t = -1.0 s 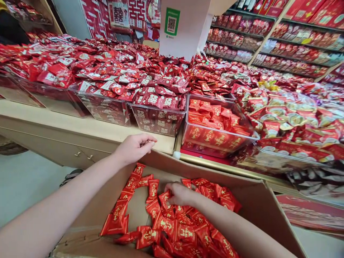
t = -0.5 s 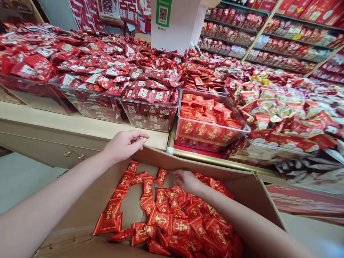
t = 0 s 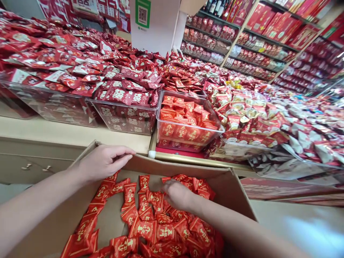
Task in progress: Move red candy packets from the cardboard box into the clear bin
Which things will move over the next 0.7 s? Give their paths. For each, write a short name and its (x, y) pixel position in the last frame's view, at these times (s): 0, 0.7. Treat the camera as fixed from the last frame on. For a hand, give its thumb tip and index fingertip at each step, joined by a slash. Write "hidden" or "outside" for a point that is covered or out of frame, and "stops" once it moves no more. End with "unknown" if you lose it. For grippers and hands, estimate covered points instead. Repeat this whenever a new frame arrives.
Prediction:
left hand: (129, 157)/(134, 154) (160, 184)/(165, 166)
right hand: (169, 194)/(166, 193) (181, 177)/(182, 178)

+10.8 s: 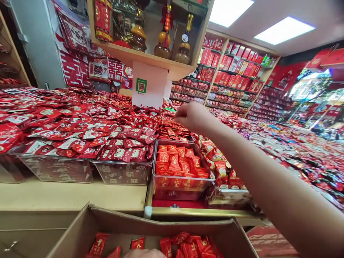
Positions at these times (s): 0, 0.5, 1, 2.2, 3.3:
right hand: (178, 126)/(175, 126) (180, 169)/(178, 172) (182, 166)/(180, 169) outside (157, 251)/(155, 250)

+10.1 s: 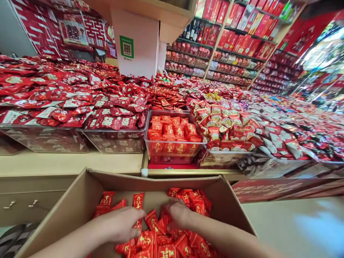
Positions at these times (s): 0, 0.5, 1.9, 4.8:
red candy packet with gold print: hidden (161, 216) (148, 190) hidden
left hand: (139, 233)/(145, 224) (157, 227)/(161, 211) (150, 192)/(146, 174) (172, 223)/(177, 191)
right hand: (171, 233)/(163, 212) (158, 202)/(159, 206) (152, 201)/(159, 197) (179, 208)/(180, 203)

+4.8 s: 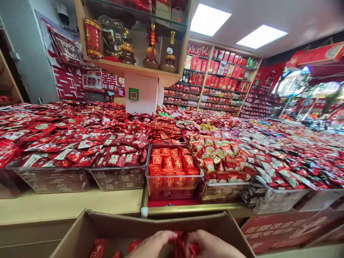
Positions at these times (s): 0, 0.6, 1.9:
red candy packet with gold print: (180, 244) (177, 243) (173, 228)
left hand: outside/(181, 231) (182, 242)/(186, 234) (173, 227)/(167, 197)
right hand: (185, 256)/(185, 248) (183, 224)/(175, 231) (183, 230)/(180, 225)

